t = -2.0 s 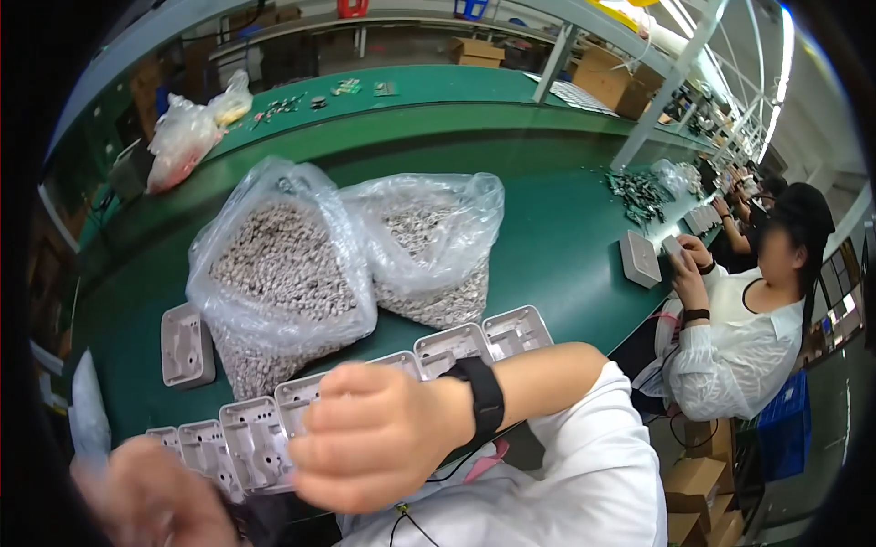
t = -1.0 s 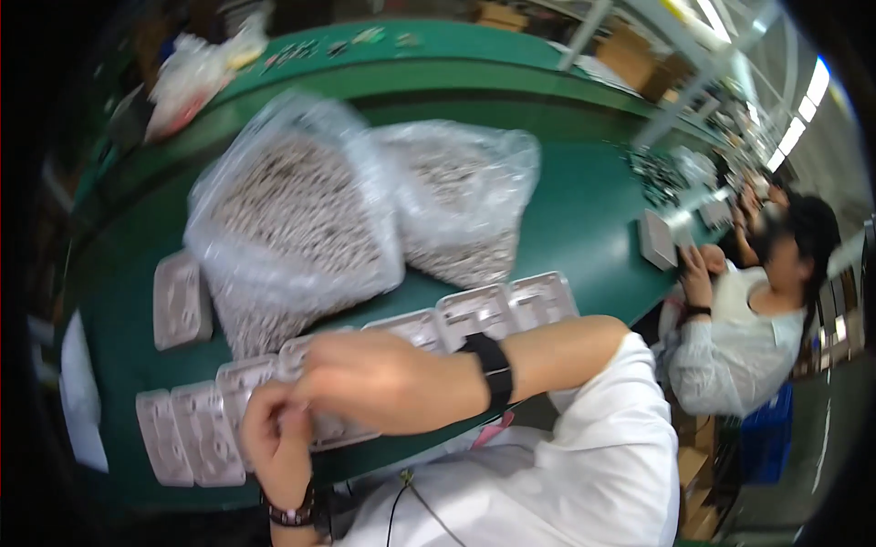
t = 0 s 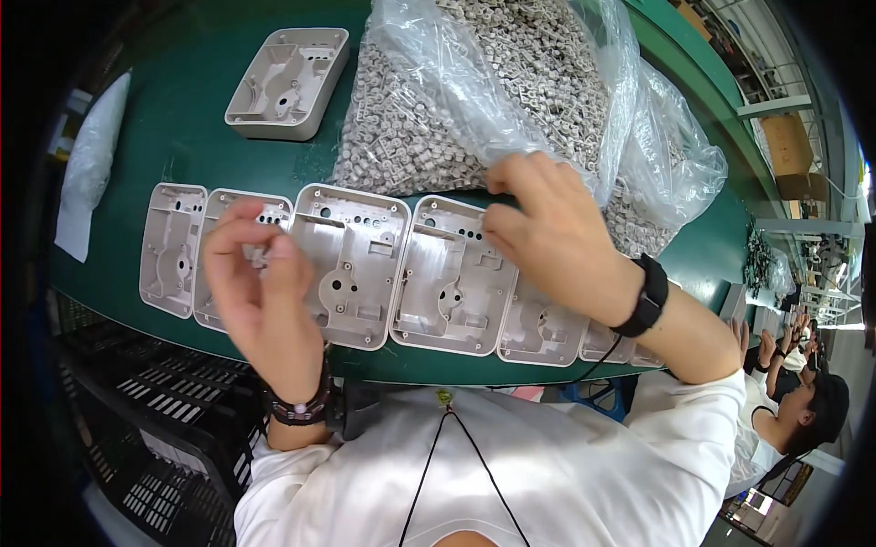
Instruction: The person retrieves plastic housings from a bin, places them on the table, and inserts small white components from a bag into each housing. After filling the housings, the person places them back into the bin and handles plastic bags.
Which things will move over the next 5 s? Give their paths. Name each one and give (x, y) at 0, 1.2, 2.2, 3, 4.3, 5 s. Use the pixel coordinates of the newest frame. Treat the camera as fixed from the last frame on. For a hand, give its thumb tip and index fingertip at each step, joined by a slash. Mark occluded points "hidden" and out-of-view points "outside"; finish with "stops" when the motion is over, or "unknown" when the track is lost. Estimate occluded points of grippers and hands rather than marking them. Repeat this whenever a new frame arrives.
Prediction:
handful of small white plastic parts: (256, 257) (382, 276) (266, 277) (183, 273) hidden (657, 301)
handful of white plastic buttons: hidden hidden hidden hidden (628, 110) (740, 168)
left hand: (297, 241)/(278, 224) (395, 298)/(386, 209) (301, 261)/(289, 245) (182, 270)/(167, 229) (585, 309)/(571, 311) (676, 283)/(678, 268)
right hand: (505, 234)/(503, 225) (418, 275)/(387, 247) (358, 271)/(339, 250) (341, 210)/(345, 204) (629, 113)/(631, 111) (756, 129)/(753, 141)

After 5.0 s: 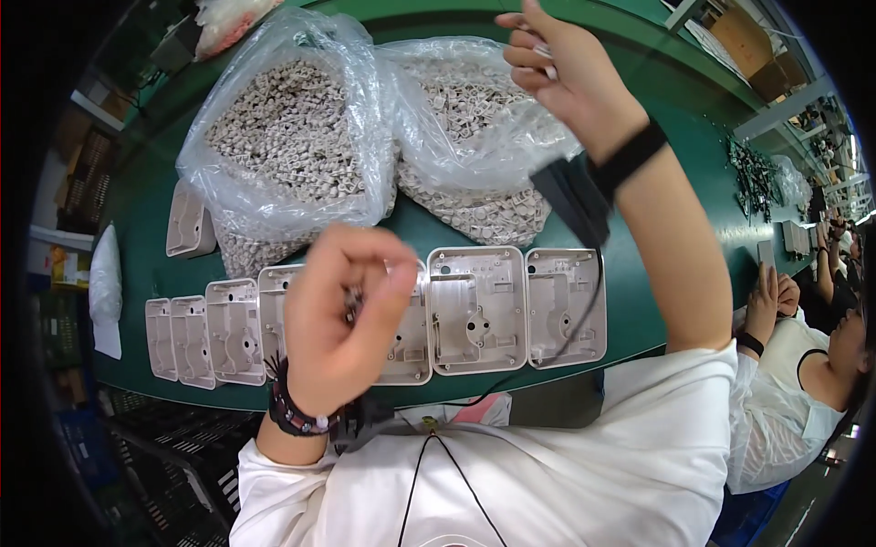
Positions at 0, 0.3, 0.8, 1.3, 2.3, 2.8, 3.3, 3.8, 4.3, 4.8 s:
beige plastic housing: (565, 306) (565, 306) (565, 306) (565, 306) (565, 306) (565, 306) (565, 306) (556, 300) (545, 286) (545, 286)
handful of white plastic buttons: (545, 59) (521, 278) (527, 333) (527, 320) hidden hidden hidden hidden (588, 274) (509, 376)
left hand: (404, 269)/(401, 250) (515, 307)/(510, 261) (531, 355)/(523, 323) (496, 345)/(505, 325) (527, 345)/(530, 328) (545, 395)/(527, 368) (563, 384)/(544, 350) (506, 362)/(517, 317) (511, 349)/(519, 289) (479, 396)/(490, 364)
right hand: outside/(522, 14) (536, 187)/(498, 203) (553, 282)/(529, 287) (552, 278)/(534, 281) (579, 354)/(562, 334) (538, 402)/(543, 378) (601, 359)/(599, 341) (557, 271)/(556, 265) (572, 296)/(540, 235) (479, 410)/(469, 300)

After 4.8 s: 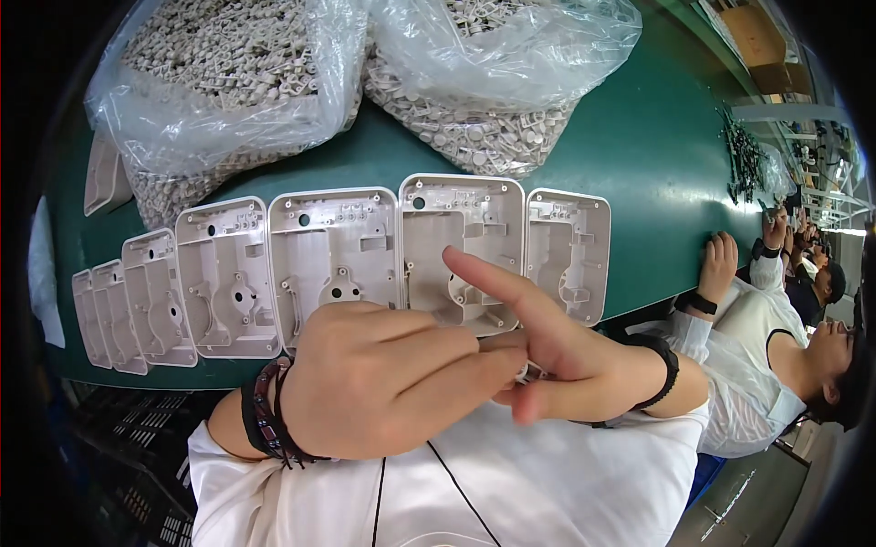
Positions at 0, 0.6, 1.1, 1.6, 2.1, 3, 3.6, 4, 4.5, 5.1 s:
beige plastic housing: (461, 246) (461, 246) (460, 269) (450, 263) (432, 233) (459, 277) (466, 272) (463, 270) (397, 293) (397, 293)
handful of white plastic buttons: (528, 371) hidden hidden hidden hidden hidden hidden hidden (363, 293) (378, 311)
left hand: (483, 390)/(504, 353) (416, 335)/(429, 291) (402, 342)/(408, 280) (405, 328)/(404, 265) (424, 347)/(396, 323) (409, 347)/(415, 288) (410, 342)/(412, 286) (376, 344)/(367, 287) (376, 359)/(345, 289) (322, 344)/(294, 313)
right hand: (498, 424)/(465, 255) (500, 331)/(495, 329) (450, 201)/(470, 182) (439, 210)/(426, 195) (449, 322)/(444, 321) (466, 222)/(461, 212) (471, 220)/(462, 210) (475, 219)/(462, 208) (330, 224)/(304, 234) (326, 336)/(319, 285)

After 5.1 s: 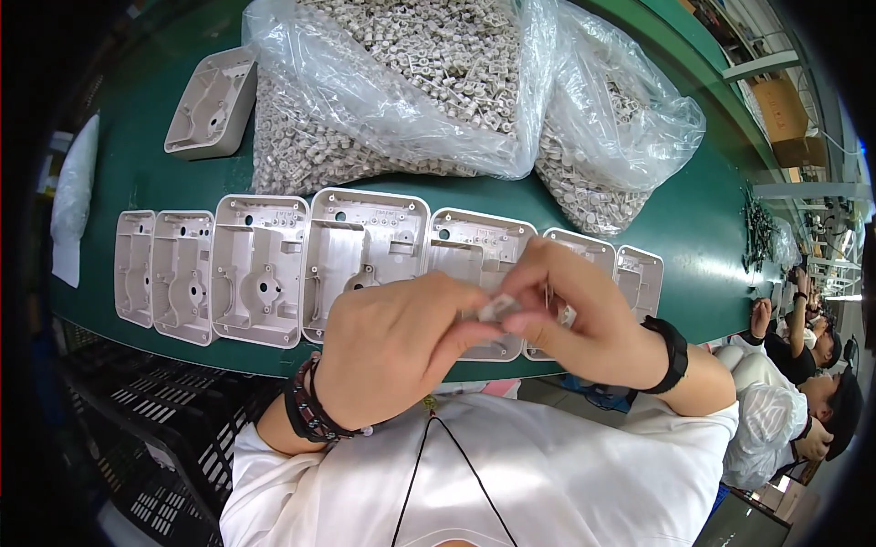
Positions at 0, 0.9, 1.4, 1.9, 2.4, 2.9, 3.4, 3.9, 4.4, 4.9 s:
beige plastic housing: (479, 267) (474, 287) (477, 290) (478, 290) (476, 291) (475, 292) (475, 294) (473, 290) (475, 282) (474, 291)
left hand: (485, 336)/(472, 305) (429, 327)/(426, 284) (425, 326)/(423, 286) (427, 327)/(422, 284) (427, 325)/(422, 284) (429, 325)/(426, 286) (423, 325)/(421, 293) (426, 325)/(423, 291) (425, 325)/(417, 283) (488, 373)/(497, 306)
right hand: (515, 326)/(499, 286) (480, 245)/(470, 231) (499, 252)/(490, 242) (486, 240)/(470, 227) (486, 244)/(474, 234) (482, 249)/(465, 236) (470, 242)/(468, 237) (482, 243)/(468, 230) (600, 273)/(593, 238) (626, 331)/(639, 318)

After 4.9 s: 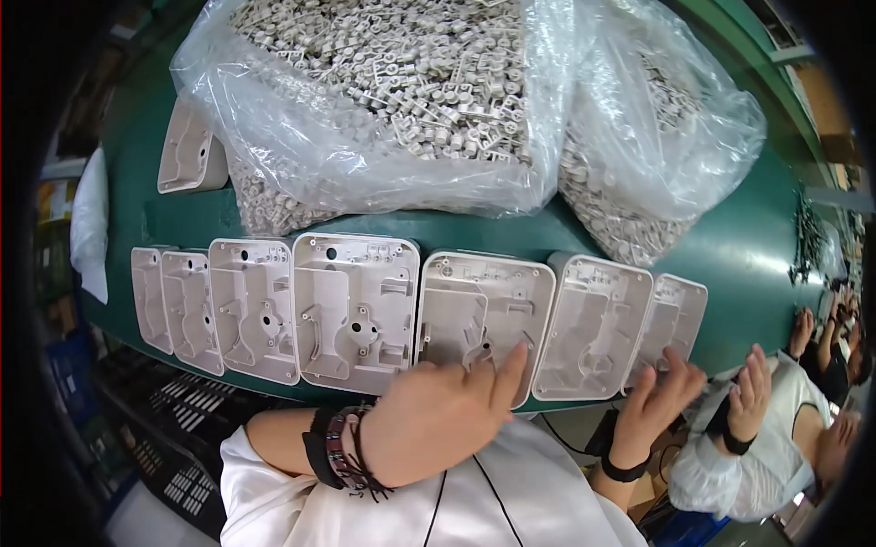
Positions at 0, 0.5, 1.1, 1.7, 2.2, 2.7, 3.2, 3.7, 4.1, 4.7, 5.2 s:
beige plastic housing: (149, 298) (149, 298) (157, 282) (154, 280) (238, 302) (247, 317) stops
beige plastic housing: (189, 310) (189, 310) (189, 310) (197, 283) (321, 337) (343, 326) stops
beige plastic housing: (253, 309) (253, 309) (253, 309) (263, 275) (443, 324) (468, 323) stops
beige plastic housing: (356, 313) (356, 313) (356, 313) (360, 270) (557, 323) (577, 334) stops
beige plastic housing: (483, 325) (555, 316) (571, 326) (667, 327) (702, 328) (702, 328) (702, 328) (729, 278) (743, 278) stops
beige plastic housing: (591, 328) (661, 329) hidden hidden hidden hidden hidden hidden hidden hidden hidden
beige plastic housing: (668, 328) (724, 315) hidden hidden hidden hidden hidden hidden hidden hidden hidden
small white plastic button: hidden hidden hidden hidden hidden hidden (593, 415) (513, 454) (497, 406) (536, 429) hidden
left hand: (492, 411)/(506, 345) (596, 391)/(607, 330) (147, 281)/(137, 288) (139, 287)/(138, 294) (205, 314)/(199, 317) (547, 436)/(564, 394) (570, 435)/(567, 422) (491, 451)/(484, 452) (476, 423)/(461, 428) (525, 481)/(503, 459) (499, 389)/(512, 363)
right hand: (652, 366)/(669, 350) (613, 444)/(637, 448) (459, 366)/(451, 340) (636, 358)/(632, 334) (591, 352)/(601, 330) (629, 405)/(652, 334) (648, 357)/(686, 322) (723, 283)/(730, 295) (644, 362)/(674, 345) (558, 437)/(561, 430) (594, 291)/(592, 280)

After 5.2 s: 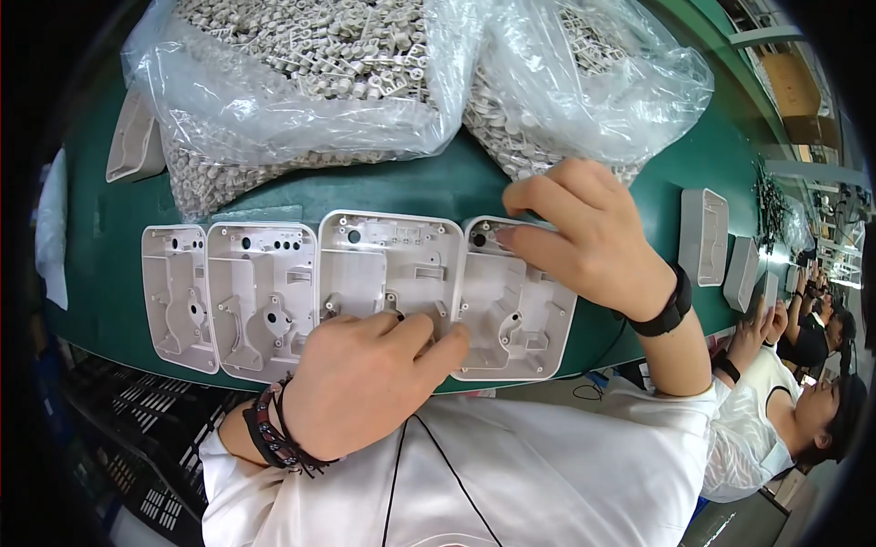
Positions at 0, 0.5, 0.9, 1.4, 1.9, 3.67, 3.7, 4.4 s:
beige plastic housing: (178, 297) (178, 297) (178, 297) (178, 297) (178, 297) (209, 292) (213, 293) (286, 390)
beige plastic housing: (261, 299) (261, 299) (261, 299) (261, 299) (261, 299) (286, 301) (293, 303) (445, 323)
beige plastic housing: (389, 283) (389, 283) (389, 283) (389, 283) (389, 283) (376, 314) (383, 315) (549, 338)
beige plastic housing: (513, 301) (513, 306) (500, 279) (500, 279) (500, 279) (465, 314) (475, 318) (550, 460)
left hand: (435, 366)/(446, 336) (454, 374)/(451, 342) (481, 390)/(457, 366) (401, 400)/(412, 379) (396, 407)/(391, 400) (153, 278)/(157, 282) (156, 279)/(161, 282) (182, 452)/(303, 268)
right hand: (532, 252)/(527, 238) (589, 266)/(563, 272) (500, 403)/(479, 420) (455, 405)/(437, 415) (410, 430)/(393, 425) (483, 372)/(473, 327) (488, 374)/(480, 329) (413, 407)/(411, 374)

